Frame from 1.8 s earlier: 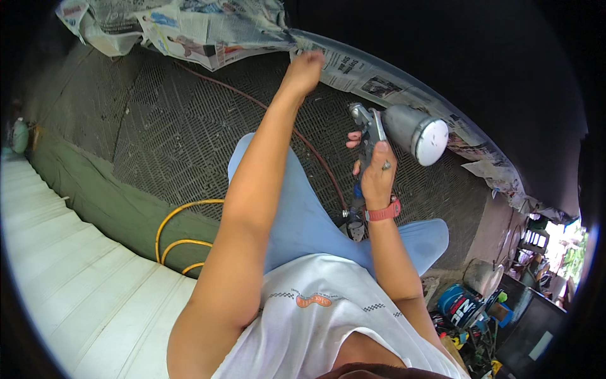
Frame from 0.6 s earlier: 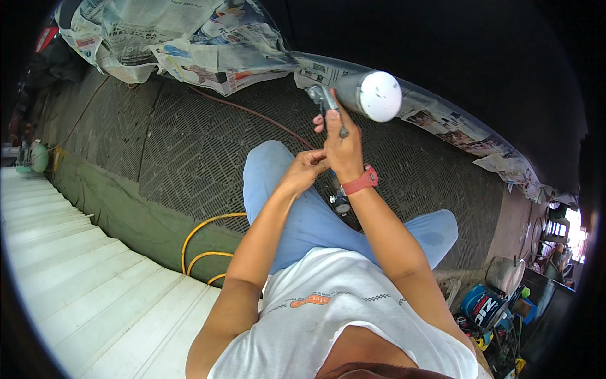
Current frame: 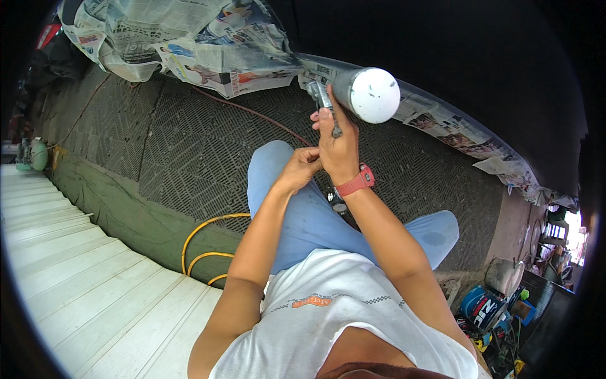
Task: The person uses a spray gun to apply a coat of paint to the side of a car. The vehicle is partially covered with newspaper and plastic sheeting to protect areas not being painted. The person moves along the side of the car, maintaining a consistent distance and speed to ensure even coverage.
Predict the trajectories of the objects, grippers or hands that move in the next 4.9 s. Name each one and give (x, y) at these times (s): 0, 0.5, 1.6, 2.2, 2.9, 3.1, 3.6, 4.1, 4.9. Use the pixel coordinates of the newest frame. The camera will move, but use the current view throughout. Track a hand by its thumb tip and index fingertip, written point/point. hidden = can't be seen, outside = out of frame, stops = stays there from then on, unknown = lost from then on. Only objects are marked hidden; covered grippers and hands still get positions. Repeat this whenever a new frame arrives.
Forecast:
silver paint spray gun with cup: (343, 99) (348, 110) (471, 169) (520, 193) (494, 169) (454, 139) (380, 74) (512, 169) (553, 207)
left hand: (329, 160)/(335, 157) (326, 166)/(332, 161) (418, 189)/(423, 175) (313, 153)/(308, 138) (325, 152)/(320, 139) (329, 152)/(325, 139) (326, 146)/(320, 136) (336, 156)/(333, 145) (332, 171)/(328, 159)
right hand: (321, 111)/(328, 89) (324, 122)/(334, 97) (472, 169)/(453, 160) (525, 190)/(513, 180) (499, 173)/(484, 157) (454, 147)/(435, 133) (376, 84)/(351, 79) (518, 174)/(499, 159) (554, 198)/(544, 192)

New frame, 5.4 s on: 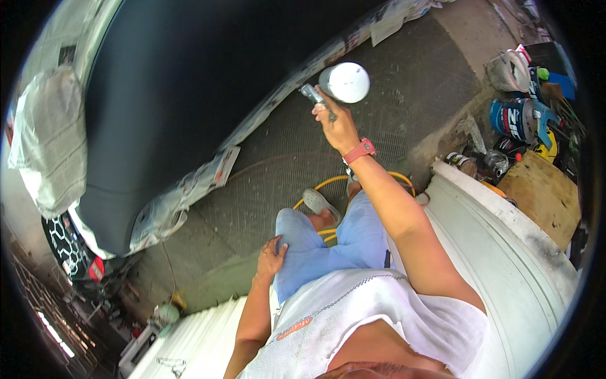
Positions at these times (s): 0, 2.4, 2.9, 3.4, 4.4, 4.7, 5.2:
silver paint spray gun with cup: (329, 87) (306, 85) (200, 184) (282, 99) outside (301, 80) (175, 194)
right hand: (318, 106)/(317, 90) (295, 109)/(294, 97) (198, 207)/(199, 191) (275, 120)/(276, 114) outside (291, 102)/(291, 114) (176, 220)/(181, 203)

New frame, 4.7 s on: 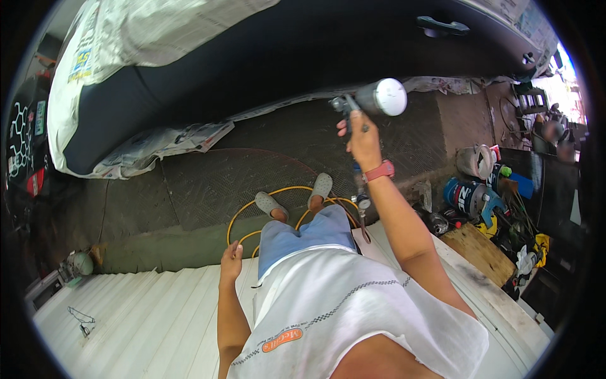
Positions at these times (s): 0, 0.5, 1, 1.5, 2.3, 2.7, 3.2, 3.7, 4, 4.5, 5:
silver paint spray gun with cup: (364, 103) (222, 126) (347, 93) (468, 97) (399, 86) (245, 108) (249, 85) (462, 81) (496, 84) (501, 68) (324, 61)
left hand: (239, 246)/(236, 242) (221, 266)/(220, 265) (231, 253)/(231, 251) (250, 244)/(246, 242) (248, 244)/(245, 241) (228, 249)/(228, 247) (226, 254)/(227, 254) (237, 237)/(238, 237) (252, 236)/(249, 234) (251, 245)/(248, 243) (234, 241)/(232, 238)
right hand: (353, 112)/(342, 118) (211, 147)/(215, 137) (336, 104)/(328, 103) (466, 97)/(448, 100) (392, 94)/(376, 99) (228, 132)/(232, 121) (237, 105)/(232, 103) (461, 85)/(441, 83) (496, 81)/(478, 80) (500, 63)/(480, 60) (307, 77)/(293, 73)

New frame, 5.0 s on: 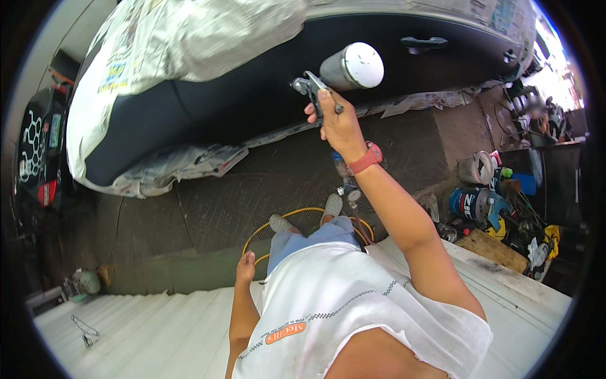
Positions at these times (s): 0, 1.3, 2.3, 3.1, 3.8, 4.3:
silver paint spray gun with cup: (330, 80) (417, 71) (492, 73) (288, 134) (247, 168) (248, 163)
left hand: (252, 254)/(250, 252) (250, 251)/(250, 252) (275, 255)/(271, 255) (240, 255)/(239, 254) (182, 283)/(184, 282) (188, 274)/(187, 261)
right hand: (320, 91)/(308, 91) (416, 73)/(395, 71) (489, 65)/(477, 66) (279, 145)/(280, 134) (241, 173)/(239, 174) (245, 163)/(237, 165)

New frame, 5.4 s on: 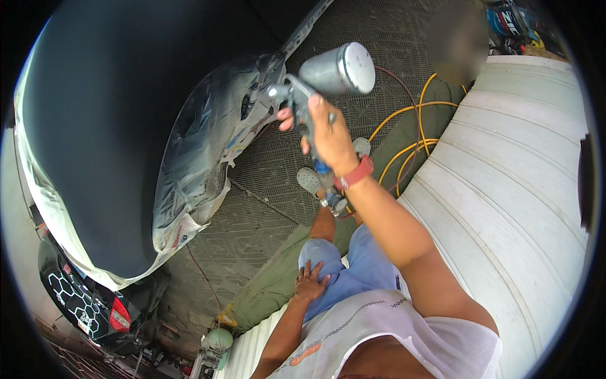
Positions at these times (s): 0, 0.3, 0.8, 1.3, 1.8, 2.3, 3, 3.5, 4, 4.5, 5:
silver paint spray gun with cup: (312, 85) (338, 56) (227, 178) (165, 243) (321, 31) (230, 69) (116, 192) hidden (91, 260) hidden hidden
left hand: (329, 277)/(320, 262) (326, 276)/(316, 262) (327, 265)/(316, 254) (303, 265)/(297, 258) (288, 262)/(283, 255) (280, 260)/(275, 254) (281, 261)/(277, 254) unknown
right hand: (315, 93)/(289, 99) (330, 53)/(312, 68) (225, 218)/(215, 186) (175, 270)/(176, 249) (314, 48)/(303, 71) (211, 109)/(233, 117) (118, 242)/(154, 194) unknown

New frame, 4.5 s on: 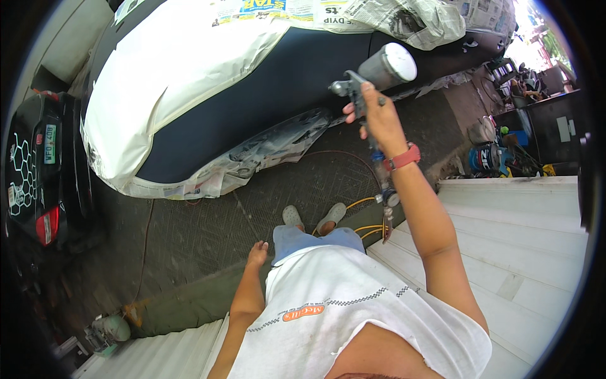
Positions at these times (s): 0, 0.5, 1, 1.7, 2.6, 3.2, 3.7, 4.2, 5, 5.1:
silver paint spray gun with cup: (366, 81) (436, 65) (362, 78) (427, 100) (354, 149) (349, 131) (384, 142) (434, 165) (501, 146) (507, 140)
left hand: (266, 243)/(261, 241) (265, 240)/(259, 238) (266, 241)/(260, 239) (262, 242)/(256, 241) (253, 238)/(246, 236) (246, 237)/(238, 233) (251, 232)/(241, 229) (348, 177)/(343, 175) (470, 126)/(464, 128) (483, 129)/(479, 132)
right hand: (366, 84)/(350, 91) (431, 60)/(413, 68) (363, 85)/(344, 87) (419, 102)/(406, 101) (337, 163)/(341, 146) (342, 143)/(334, 139) (376, 145)/(372, 144) (428, 166)/(428, 161) (500, 143)/(492, 140) (505, 138)/(501, 136)

